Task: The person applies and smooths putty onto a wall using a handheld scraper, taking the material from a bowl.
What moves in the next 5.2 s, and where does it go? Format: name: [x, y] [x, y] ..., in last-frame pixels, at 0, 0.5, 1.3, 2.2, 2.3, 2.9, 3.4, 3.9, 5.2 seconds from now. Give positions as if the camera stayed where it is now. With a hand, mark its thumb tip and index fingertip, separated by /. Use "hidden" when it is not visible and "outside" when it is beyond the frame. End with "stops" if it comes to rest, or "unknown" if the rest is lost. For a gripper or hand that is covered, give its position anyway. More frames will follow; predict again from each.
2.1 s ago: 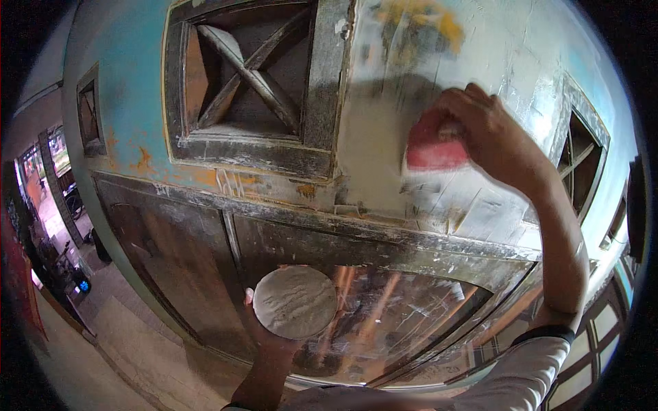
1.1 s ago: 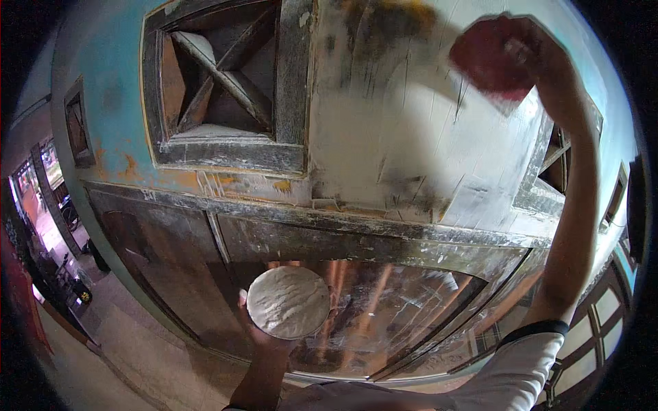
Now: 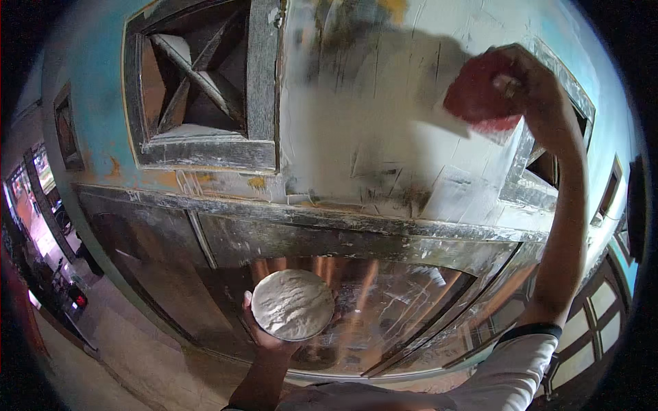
red plastic scraper: [485, 95] [496, 65] [457, 73] [463, 106] [408, 177] [519, 200] [359, 326] [350, 337] [354, 322]
round bowl of white putty: [293, 305] [292, 307] [278, 307] [272, 308] [269, 309] [287, 315] [322, 343] [334, 348] [335, 341]
left hand: [239, 294]/[284, 277] [243, 295]/[286, 278] [229, 299]/[268, 280] [223, 299]/[264, 281] [222, 300]/[263, 281] [240, 303]/[285, 288] [286, 323]/[318, 314] [300, 323]/[338, 317] [299, 321]/[337, 310]
right hand: [494, 78]/[487, 56] [514, 53]/[507, 38] [479, 51]/[472, 31] [481, 94]/[473, 70] [444, 150]/[429, 125] [540, 189]/[539, 161] [373, 313]/[371, 310] [363, 326]/[362, 316] [364, 309]/[362, 302]

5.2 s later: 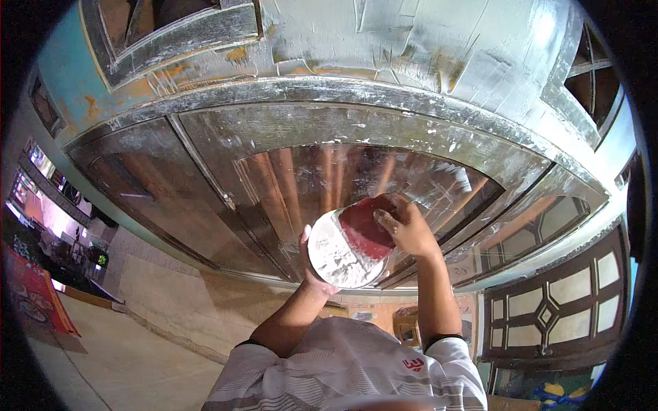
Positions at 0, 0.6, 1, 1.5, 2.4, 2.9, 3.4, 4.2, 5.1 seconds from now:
red plastic scraper: [368, 227] [368, 221] [366, 223] [367, 223] [370, 218] [363, 174] hidden hidden hidden
round bowl of white putty: [347, 250] [348, 248] [349, 247] [352, 246] [357, 251] [337, 233] [311, 216] [292, 204] [274, 203]
left hand: [306, 227]/[348, 213] [301, 227]/[347, 210] [300, 227]/[342, 207] [304, 227]/[348, 208] [304, 234]/[360, 211] [284, 212]/[338, 186] [255, 197]/[324, 170] [240, 188]/[290, 166] [214, 193]/[258, 152]
right hand: [379, 211]/[376, 203] [376, 205]/[371, 199] [376, 206]/[371, 199] [379, 206]/[375, 198] [377, 202]/[372, 194] [385, 157]/[380, 144] unknown

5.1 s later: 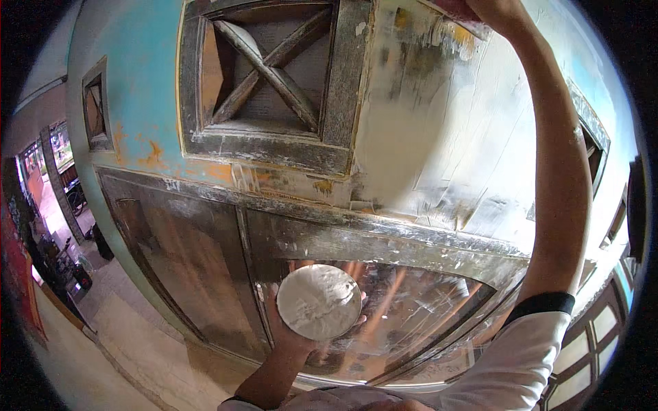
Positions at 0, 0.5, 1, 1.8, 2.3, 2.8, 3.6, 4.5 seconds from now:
red plastic scraper: [458, 12] [424, 14] [423, 10] [430, 11] [446, 9] [498, 9] [389, 60] [501, 21]
round bowl of white putty: [319, 302] [314, 303] [308, 302] [308, 306] [308, 310] [316, 309] [312, 311] [321, 315]
left hand: [265, 284]/[313, 261] [263, 286]/[312, 265] [260, 284]/[309, 263] [254, 297]/[303, 274] [260, 297]/[308, 276] [264, 295]/[318, 278] [264, 296]/[321, 283] [279, 297]/[338, 284]
right hand: outside outside outside outside outside outside [395, 37]/[408, 21] outside

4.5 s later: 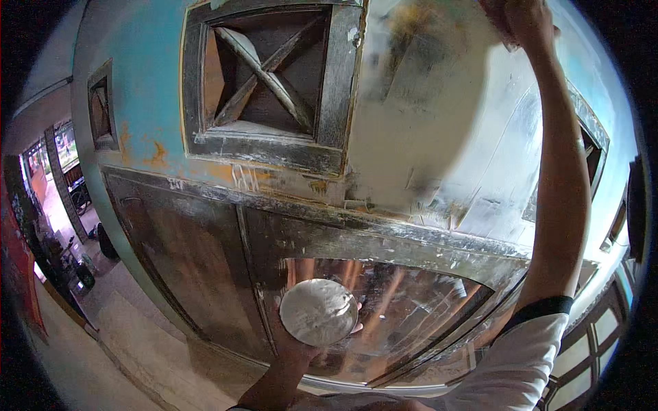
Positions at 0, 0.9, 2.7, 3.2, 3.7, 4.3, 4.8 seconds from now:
red plastic scraper: [500, 21] [402, 122] [400, 161] [464, 67] [494, 9] [506, 15] [428, 68]
left hand: [278, 293]/[336, 283] [269, 303]/[315, 287] [289, 300]/[341, 292] [288, 299]/[337, 292] [277, 299]/[329, 290] [270, 298]/[324, 289] [270, 301]/[312, 289]
right hand: outside [411, 86]/[414, 66] [402, 140]/[412, 113] [478, 46]/[480, 37] outside outside [446, 50]/[452, 34]

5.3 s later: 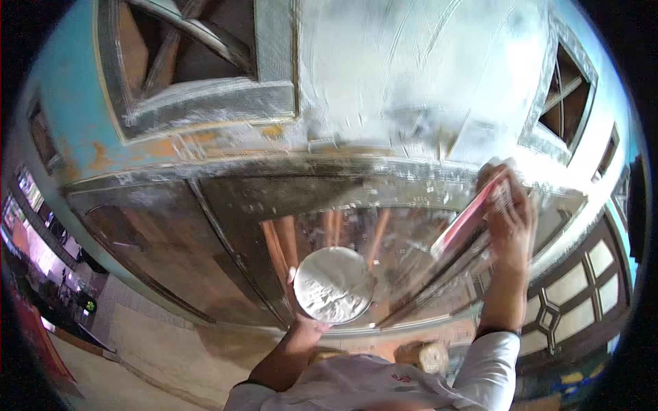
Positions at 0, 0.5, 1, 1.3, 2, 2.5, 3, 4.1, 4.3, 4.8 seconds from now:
red plastic scraper: [468, 216] [416, 293] [429, 305] [430, 308] [446, 308] [462, 310] [416, 315] [372, 290] [369, 290] [365, 291]
round bowl of white putty: [333, 286] [380, 305] [392, 310] [398, 311] [406, 326] [390, 319] [371, 315] [352, 307] stops
left hand: [288, 271]/[328, 256] [340, 279]/[379, 274] [355, 283]/[393, 281] [366, 286]/[398, 284] [383, 293]/[421, 303] [367, 289]/[403, 297] [336, 285]/[376, 288] [321, 278]/[365, 273] [319, 277]/[364, 270] [316, 280]/[357, 274]
right hand: [498, 173]/[492, 157] [435, 275]/[426, 273] [445, 293]/[438, 292] [446, 294]/[440, 295] [453, 309]/[449, 308] [468, 322]/[470, 314] [430, 324]/[429, 317] [383, 281]/[381, 269] [379, 281]/[377, 271] [375, 282]/[373, 272]

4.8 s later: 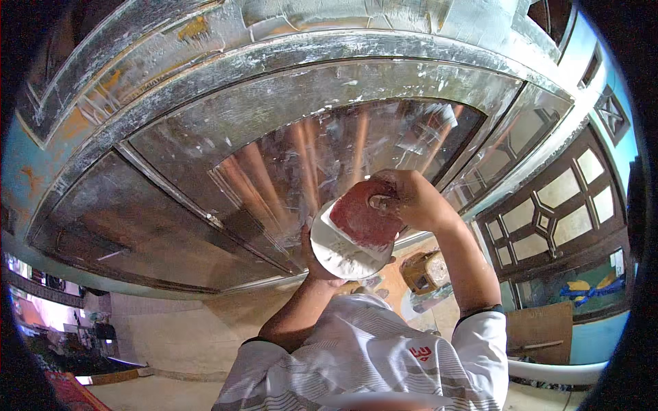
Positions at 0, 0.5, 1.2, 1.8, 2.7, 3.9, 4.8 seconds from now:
red plastic scraper: [365, 216] [361, 211] [357, 199] [346, 198] [339, 176] hidden hidden
round bowl of white putty: [351, 239] [349, 239] [340, 234] [332, 233] [325, 220] [318, 196] [310, 206]
left hand: [303, 219]/[348, 199] [299, 217]/[355, 195] [289, 216]/[326, 196] [280, 217]/[318, 193] [273, 206]/[317, 176] [247, 191]/[326, 147] [247, 207]/[309, 165]
right hand: [373, 203]/[368, 192] [369, 201]/[360, 184] [363, 184]/[354, 171] [354, 184]/[341, 164] [350, 163]/[339, 142] unknown

